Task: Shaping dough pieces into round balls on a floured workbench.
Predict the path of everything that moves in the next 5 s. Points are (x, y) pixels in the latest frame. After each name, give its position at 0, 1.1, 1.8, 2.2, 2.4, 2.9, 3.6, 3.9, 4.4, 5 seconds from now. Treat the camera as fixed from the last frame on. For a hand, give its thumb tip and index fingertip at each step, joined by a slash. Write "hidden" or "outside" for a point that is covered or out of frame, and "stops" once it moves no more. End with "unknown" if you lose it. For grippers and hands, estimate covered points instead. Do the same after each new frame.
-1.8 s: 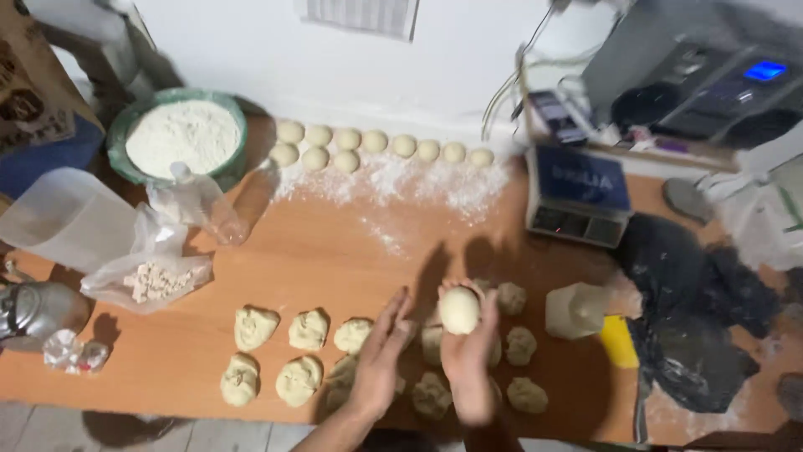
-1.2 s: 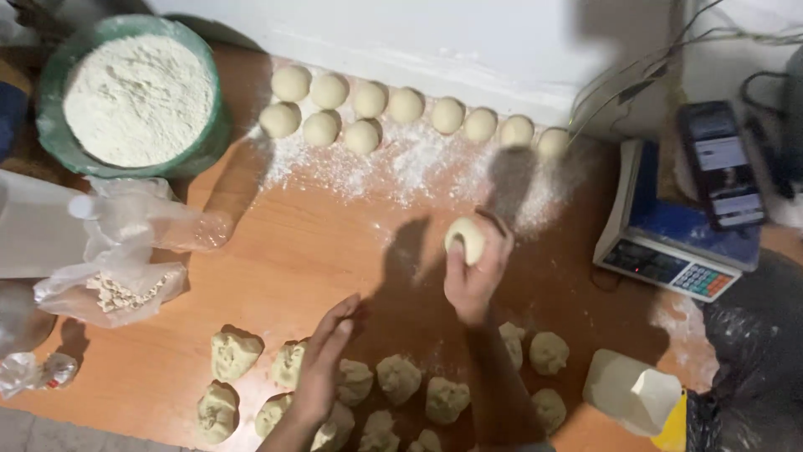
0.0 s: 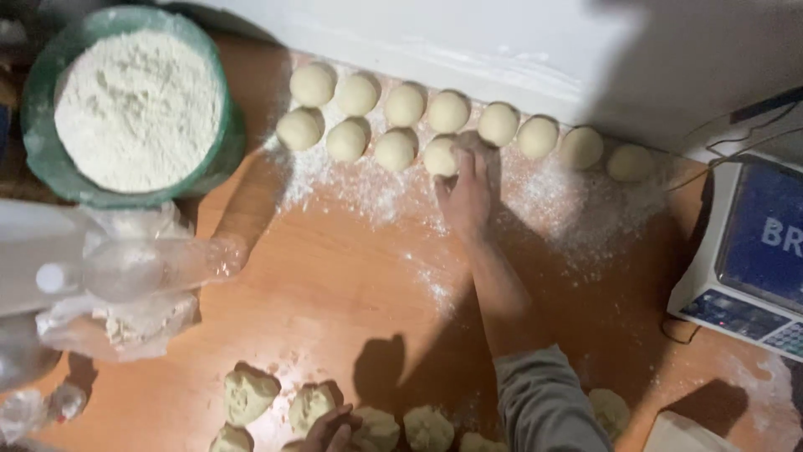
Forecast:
dough piece: (442, 156) (429, 207) stops
dough piece: (428, 429) (433, 451) outside outside outside outside outside outside outside outside
left hand: (344, 424)/(346, 407) outside/(348, 432) outside outside outside outside outside/(425, 435) outside outside/(445, 444) outside/(460, 426)
right hand: (435, 179)/(457, 148) (420, 447)/(432, 428) outside outside/(473, 438) (533, 439)/(520, 415) outside/(508, 432) outside outside/(480, 421) outside outside

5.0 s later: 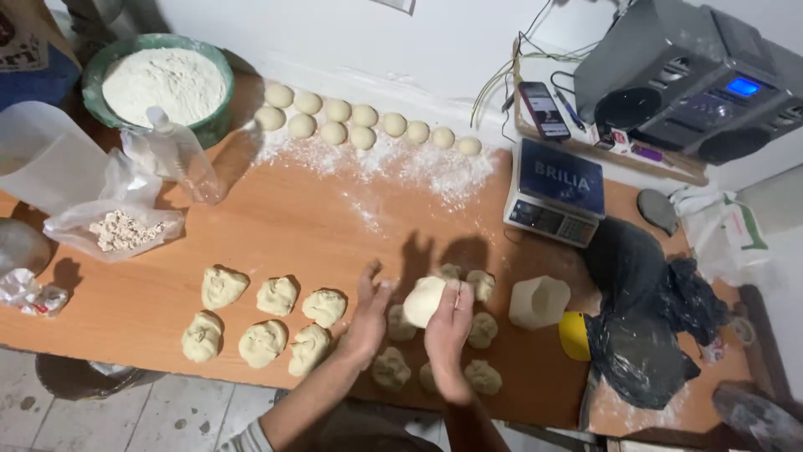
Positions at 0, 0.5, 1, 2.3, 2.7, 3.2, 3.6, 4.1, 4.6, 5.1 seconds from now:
dough piece: (425, 301) (421, 298) (418, 310) (441, 287) (416, 304) (431, 291) (404, 292) (398, 287) (332, 296) (338, 298)
left hand: (382, 282)/(385, 271) (378, 279)/(397, 275) (395, 294)/(425, 288) (402, 244)/(466, 244) (377, 231)/(447, 219) (387, 245)/(451, 229) (370, 253)/(414, 245) (353, 248)/(403, 245) (300, 214)/(364, 203) (312, 233)/(373, 226)
right hand: (454, 283)/(439, 281) (457, 276)/(439, 272) (437, 293)/(433, 278) (407, 308)/(447, 247) (377, 351)/(417, 276) (374, 347)/(419, 281) (362, 338)/(410, 261) (360, 288)/(407, 244) (298, 326)/(330, 267) (301, 297)/(346, 271)

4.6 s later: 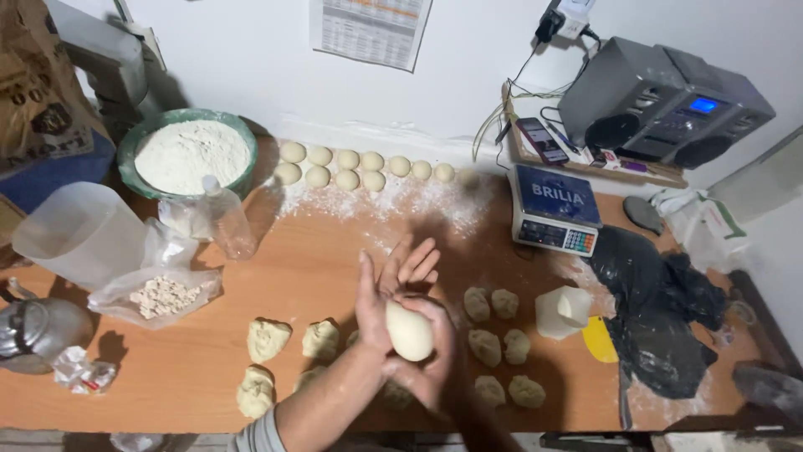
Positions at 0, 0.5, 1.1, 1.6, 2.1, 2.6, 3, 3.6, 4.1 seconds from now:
dough piece: (409, 330) (421, 332) (432, 328) (448, 339) (481, 340) (573, 315) (584, 327) (614, 344) (565, 341)
left hand: (365, 258)/(420, 241) (379, 274)/(433, 261) (380, 271)/(454, 256) (378, 280)/(445, 268) (403, 263)/(466, 250) (472, 287)/(519, 290) (481, 268)/(521, 260) (508, 285)/(545, 277) (463, 283)/(498, 270)
right hand: (386, 362)/(406, 303) (386, 334)/(426, 304) (382, 323)/(410, 299) (405, 364)/(431, 301) (411, 391)/(449, 317) (503, 326)/(524, 278) (515, 367)/(526, 300) (536, 380)/(545, 309) (504, 370)/(508, 304)

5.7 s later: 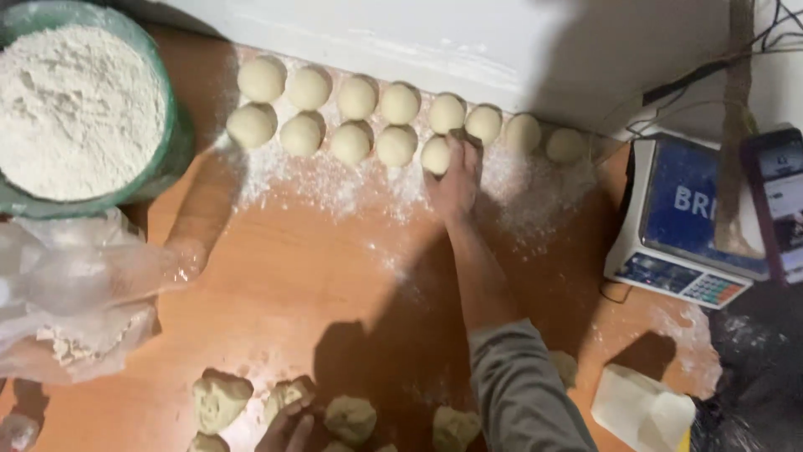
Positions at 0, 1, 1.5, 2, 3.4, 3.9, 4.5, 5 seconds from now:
dough piece: (437, 154) (443, 169) stops
dough piece: (350, 419) (338, 428) outside outside outside outside outside outside
right hand: (424, 168)/(451, 134) (345, 391)/(362, 366) unknown

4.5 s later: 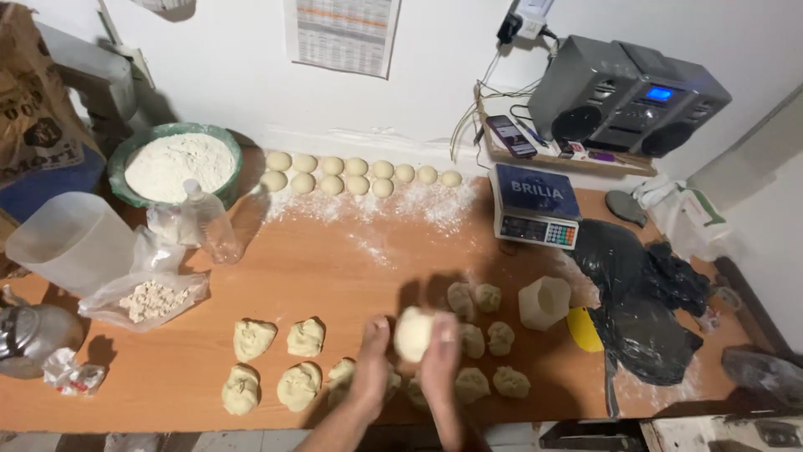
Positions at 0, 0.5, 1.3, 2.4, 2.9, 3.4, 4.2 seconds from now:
dough piece: (413, 334) (436, 332) (471, 346) (420, 324) (405, 322) (422, 328) (453, 335)
left hand: (381, 324)/(390, 319) (413, 315)/(418, 309) (459, 315)/(468, 321) (379, 264)/(420, 241) (381, 288)/(430, 278) (365, 289)/(425, 271) (405, 262)/(454, 239)
right hand: (436, 325)/(424, 324) (456, 319)/(452, 314) (477, 312)/(469, 308) (406, 360)/(441, 292) (373, 338)/(413, 290) (392, 338)/(427, 289) (435, 370)/(462, 301)

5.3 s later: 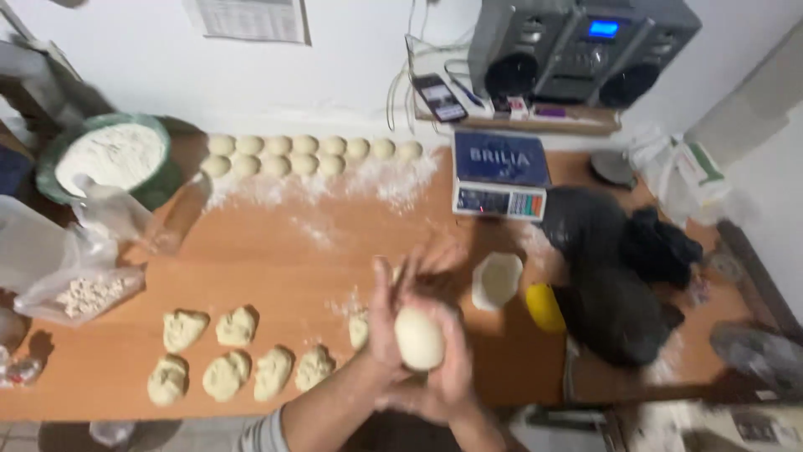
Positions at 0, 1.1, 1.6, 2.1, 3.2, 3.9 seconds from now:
dough piece: (419, 336) (357, 348) (340, 356) (271, 370) (237, 374) (338, 355)
left hand: (384, 278)/(419, 295) (331, 317)/(375, 286) (281, 315)/(346, 287) (205, 304)/(283, 268) (198, 306)/(268, 276) (250, 332)/(303, 314)
right hand: (394, 402)/(432, 311) (314, 395)/(359, 307) (278, 391)/(327, 316) (225, 395)/(275, 321) (191, 428)/(242, 337) (347, 339)/(340, 329)

